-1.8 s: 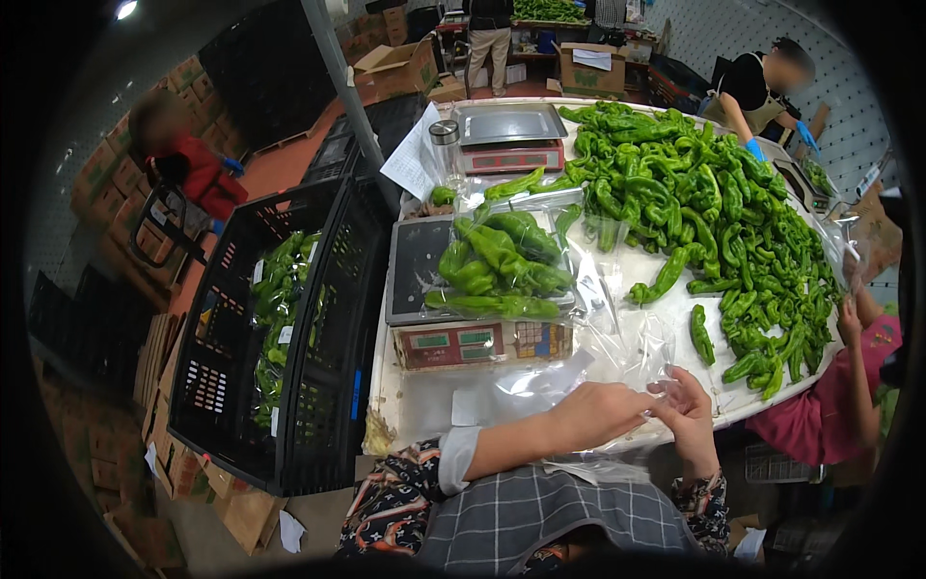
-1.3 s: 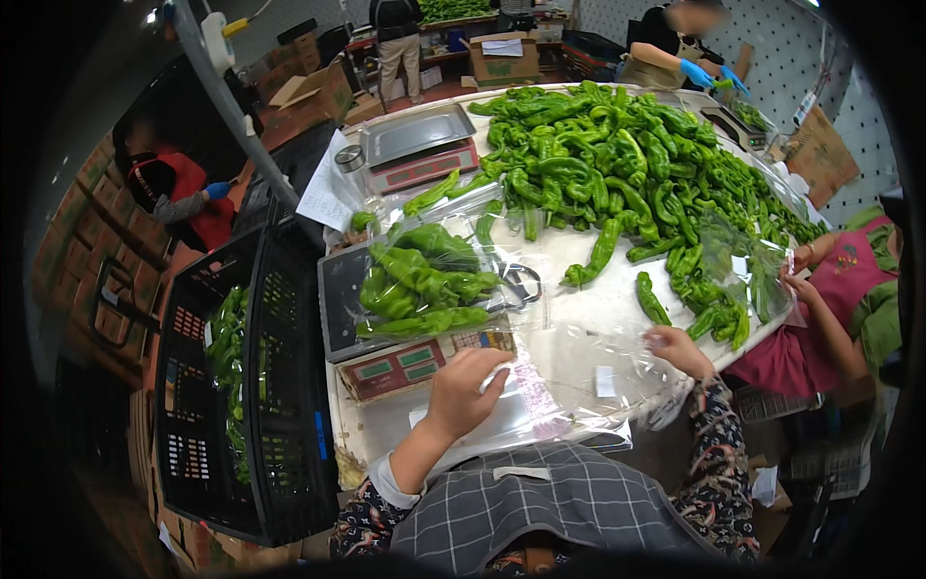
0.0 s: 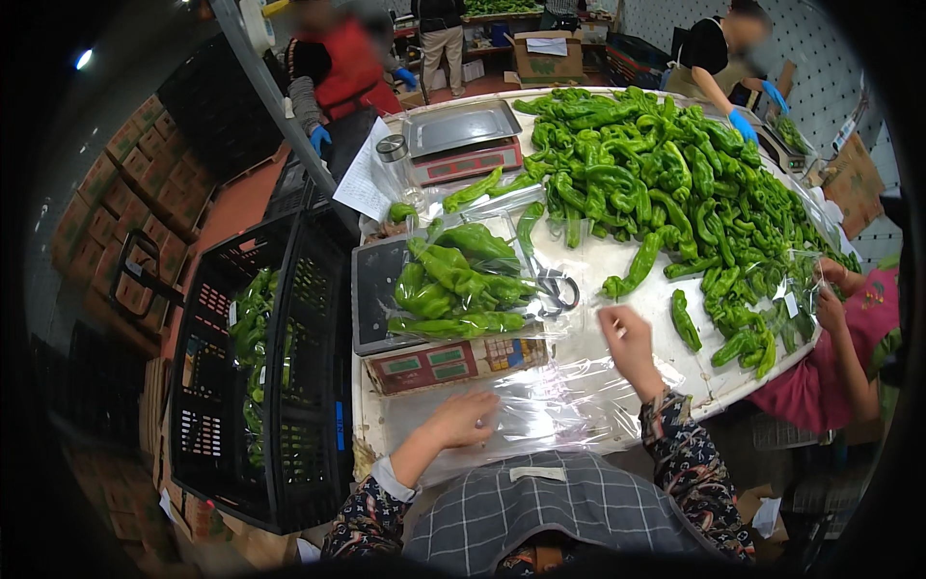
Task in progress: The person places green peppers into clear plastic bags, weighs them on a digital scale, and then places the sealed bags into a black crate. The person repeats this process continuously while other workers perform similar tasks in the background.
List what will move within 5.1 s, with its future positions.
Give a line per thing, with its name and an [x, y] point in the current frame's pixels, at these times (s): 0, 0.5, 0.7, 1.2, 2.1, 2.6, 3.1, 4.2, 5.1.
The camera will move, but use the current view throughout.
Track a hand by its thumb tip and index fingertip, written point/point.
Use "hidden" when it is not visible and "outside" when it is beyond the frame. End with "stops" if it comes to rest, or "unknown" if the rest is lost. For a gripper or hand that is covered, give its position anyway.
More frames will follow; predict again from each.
clear bag of green peppers: [460, 282] [447, 277] [442, 268] [453, 282] [452, 280] [460, 290] [456, 294] [461, 344] [441, 264]
left hand: [490, 430]/[495, 398] [445, 334]/[453, 323] [432, 329]/[431, 311] [436, 349]/[429, 335] [495, 341]/[506, 357] [477, 355]/[481, 369] [473, 381]/[426, 341] [337, 258]/[346, 242] [412, 357]/[391, 325]
right hand: [603, 319]/[601, 315] [484, 309]/[479, 260] [446, 294]/[446, 250] [714, 322]/[702, 307] [593, 256]/[598, 240] [585, 333]/[582, 341] [589, 345]/[590, 349] [574, 176]/[577, 194] [472, 352]/[466, 341]

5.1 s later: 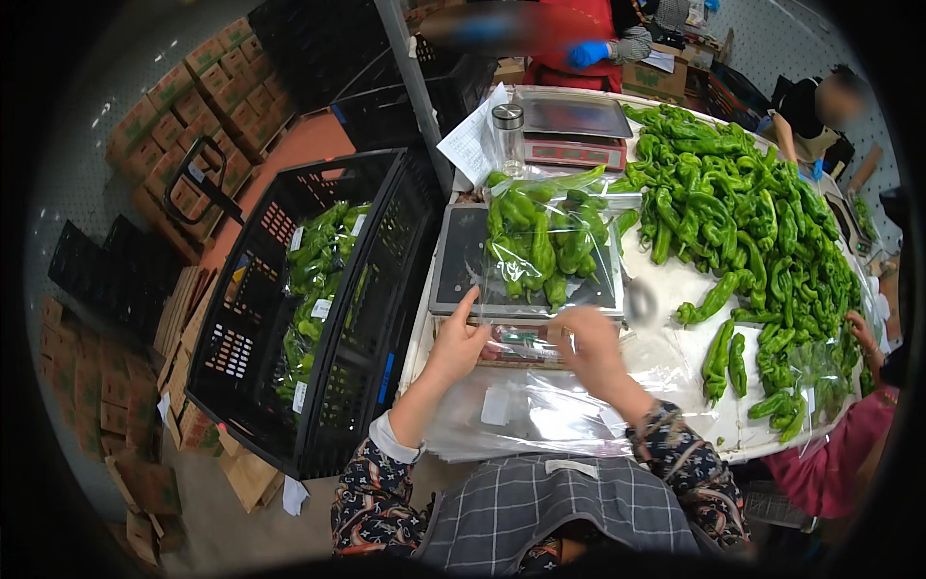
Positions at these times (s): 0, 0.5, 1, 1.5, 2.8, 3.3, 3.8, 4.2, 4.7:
clear bag of green peppers: [546, 243] [546, 243] [543, 247] [544, 252] [568, 230] [544, 276] [558, 276] [541, 280] [589, 250]
left hand: [488, 327]/[473, 290] [485, 326]/[469, 284] [496, 335]/[482, 291] [473, 344]/[458, 304] [456, 116]/[480, 121] [470, 257]/[480, 275] [511, 266]/[508, 261] [479, 276]/[499, 279] [520, 338]/[475, 274]
right hand: [555, 338]/[554, 325] [514, 382]/[520, 380] [506, 357]/[508, 350] [784, 268]/[781, 275] [672, 100]/[665, 111] [609, 284]/[610, 297] [611, 284]/[624, 269] [612, 332]/[594, 285] [664, 284]/[681, 248]

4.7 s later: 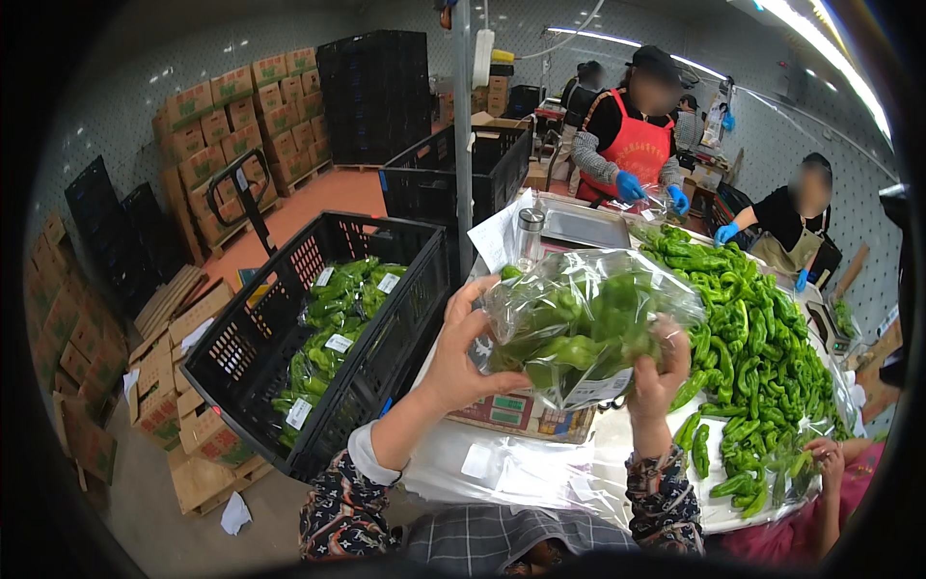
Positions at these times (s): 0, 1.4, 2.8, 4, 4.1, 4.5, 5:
clear bag of green peppers: [579, 330] [300, 336] hidden hidden hidden hidden hidden
clear plastic bag with label: [547, 475] [547, 475] [574, 480] [615, 440] [604, 437] [590, 449] [592, 448]
left hand: [524, 378]/[495, 330] [271, 322]/[253, 328] [439, 350]/[443, 304] [601, 442]/[602, 432] [577, 438]/[573, 417] [563, 425]/[567, 408] [572, 439]/[570, 437]
right hand: [634, 357]/[650, 332] [646, 433]/[644, 426] [629, 482]/[638, 466] [633, 433]/[637, 423] [633, 433]/[634, 429] [619, 459]/[627, 441] [685, 466]/[694, 452]

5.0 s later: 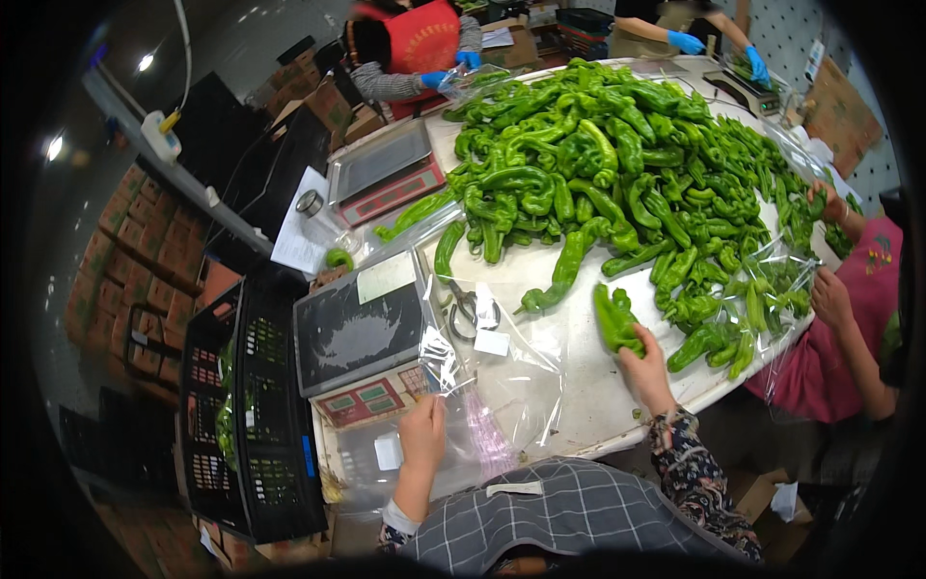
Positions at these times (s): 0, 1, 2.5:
clear plastic bag with label: [499, 379] [516, 368] [515, 360]
thick green pepper: [613, 321] [531, 352] [511, 341]
long curved green pepper: [564, 272] [564, 272] [540, 390]
left hand: [442, 400]/[443, 397] [504, 399]/[505, 383] [523, 403]/[524, 380]
right hand: [622, 352]/[629, 326] [548, 424]/[530, 412] [529, 379]/[530, 356]

